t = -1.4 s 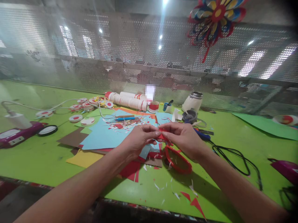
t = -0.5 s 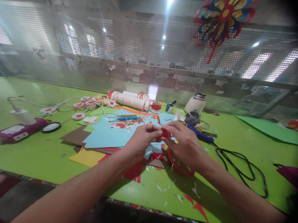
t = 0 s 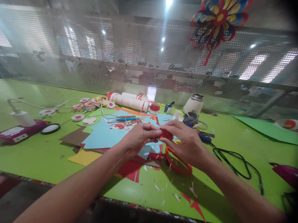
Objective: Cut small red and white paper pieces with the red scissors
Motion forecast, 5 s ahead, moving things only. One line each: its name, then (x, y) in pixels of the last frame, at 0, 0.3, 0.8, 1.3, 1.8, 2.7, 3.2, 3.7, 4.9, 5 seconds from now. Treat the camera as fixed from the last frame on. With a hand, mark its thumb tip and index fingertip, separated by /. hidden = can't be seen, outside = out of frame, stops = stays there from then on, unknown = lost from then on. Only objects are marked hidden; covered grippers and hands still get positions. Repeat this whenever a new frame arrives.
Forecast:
small red paper piece: (166, 134) (168, 134) (169, 143) (169, 140) (167, 136) (168, 140) (169, 141) (166, 136) stops
left hand: (164, 133)/(161, 134) (164, 132)/(161, 135) (165, 142)/(164, 145) (165, 137)/(163, 141) (165, 135)/(161, 139) (165, 139)/(161, 141) (165, 140)/(162, 142) (165, 136)/(160, 140) stops
right hand: (162, 138)/(158, 132) (163, 139)/(160, 130) (165, 151)/(159, 136) (165, 146)/(162, 134) (164, 141)/(160, 134) (164, 147)/(160, 133) (165, 148)/(161, 134) (163, 141)/(159, 133) stops

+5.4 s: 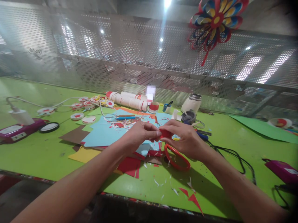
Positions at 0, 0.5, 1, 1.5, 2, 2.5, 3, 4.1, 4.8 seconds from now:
red-handled scissors: (172, 151) (172, 151) (168, 143) (178, 139) (180, 146) stops
small red paper piece: (165, 133) (163, 132) (153, 112) (146, 104) (149, 107) (153, 112) (152, 113) (152, 114) (155, 115)
left hand: (162, 135)/(160, 139) (161, 133)/(159, 136) (151, 114)/(150, 116) (143, 107)/(144, 110) (148, 109)/(147, 113) (152, 114)/(152, 118) (152, 114)/(151, 118) (152, 116)/(150, 119) (153, 117)/(152, 120)
right hand: (162, 139)/(158, 132) (161, 138)/(157, 127) (180, 154)/(169, 143) (178, 146)/(171, 135) (177, 150)/(171, 143) (176, 151)/(171, 144) (175, 152)/(170, 144) (172, 152)/(168, 147) (172, 151)/(168, 147)

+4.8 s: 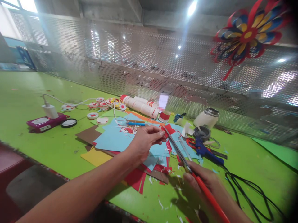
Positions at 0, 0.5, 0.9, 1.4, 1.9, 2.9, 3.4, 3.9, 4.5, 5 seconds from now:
red-handled scissors: (191, 172) (191, 174) (193, 173) (186, 162) (193, 172) stops
small red paper piece: (169, 129) (168, 130) (160, 147) (160, 147) (158, 147) (189, 156) (196, 160) (194, 162) (185, 155) (185, 158)
left hand: (167, 132)/(165, 134) (167, 133)/(164, 136) (166, 133)/(164, 135) (160, 127)/(159, 129) (160, 125)/(159, 127) (179, 152)/(177, 155) (182, 157)/(179, 160) (181, 158)/(179, 161) (178, 155)/(176, 158) (179, 157)/(176, 160)
right hand: (183, 172)/(178, 165) (181, 173)/(177, 166) (182, 171)/(179, 167) (188, 165)/(188, 161) (162, 149)/(159, 145) (186, 149)/(181, 140) (188, 155)/(182, 146) (186, 156)/(180, 148) (181, 161)/(177, 146) (179, 162)/(176, 154)

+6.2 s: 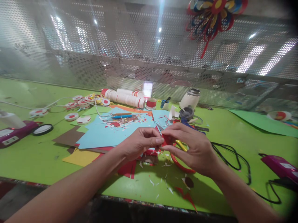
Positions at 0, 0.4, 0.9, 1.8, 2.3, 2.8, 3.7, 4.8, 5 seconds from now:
red-handled scissors: (176, 148) (176, 148) (176, 148) (173, 142) (180, 140) (174, 149) (172, 149) (173, 152) (173, 152)
small red paper piece: (167, 141) (164, 138) (163, 139) (147, 115) (142, 109) (146, 112) (147, 115) (148, 116) (149, 117)
left hand: (164, 140)/(161, 143) (163, 138)/(161, 142) (162, 139)/(160, 144) (146, 115)/(147, 119) (141, 110)/(142, 114) (146, 113)/(147, 118) (147, 116)/(148, 119) (148, 117)/(148, 121) (149, 118)/(149, 122)
right hand: (165, 146)/(161, 138) (164, 143)/(160, 138) (161, 143)/(158, 140) (182, 151)/(172, 137) (180, 150)/(173, 137) (174, 154)/(166, 143) (173, 155)/(165, 143) stops

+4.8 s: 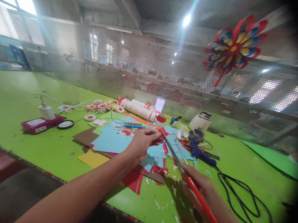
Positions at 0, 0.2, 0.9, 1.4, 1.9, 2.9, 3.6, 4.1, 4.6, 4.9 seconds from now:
red-handled scissors: (184, 174) (185, 174) (184, 175) (186, 166) (184, 168) (187, 166) (185, 165) (184, 165) (184, 168) (183, 170)
small red paper piece: (163, 132) (165, 133) (163, 136) (166, 148) hidden hidden hidden hidden hidden hidden
left hand: (164, 133)/(163, 137) (165, 134)/(164, 138) (165, 136)/(163, 139) (165, 141)/(160, 143) (160, 141)/(156, 141) (161, 147)/(158, 146) (160, 143)/(159, 141) (160, 141)/(156, 141) unknown
right hand: (184, 179)/(175, 164) (183, 179)/(174, 164) (183, 181)/(174, 165) (187, 173)/(180, 160) (187, 176)/(179, 161) (185, 173)/(181, 156) (186, 174)/(181, 156) (184, 174)/(179, 157) (184, 176)/(179, 158) (185, 177)/(178, 159)

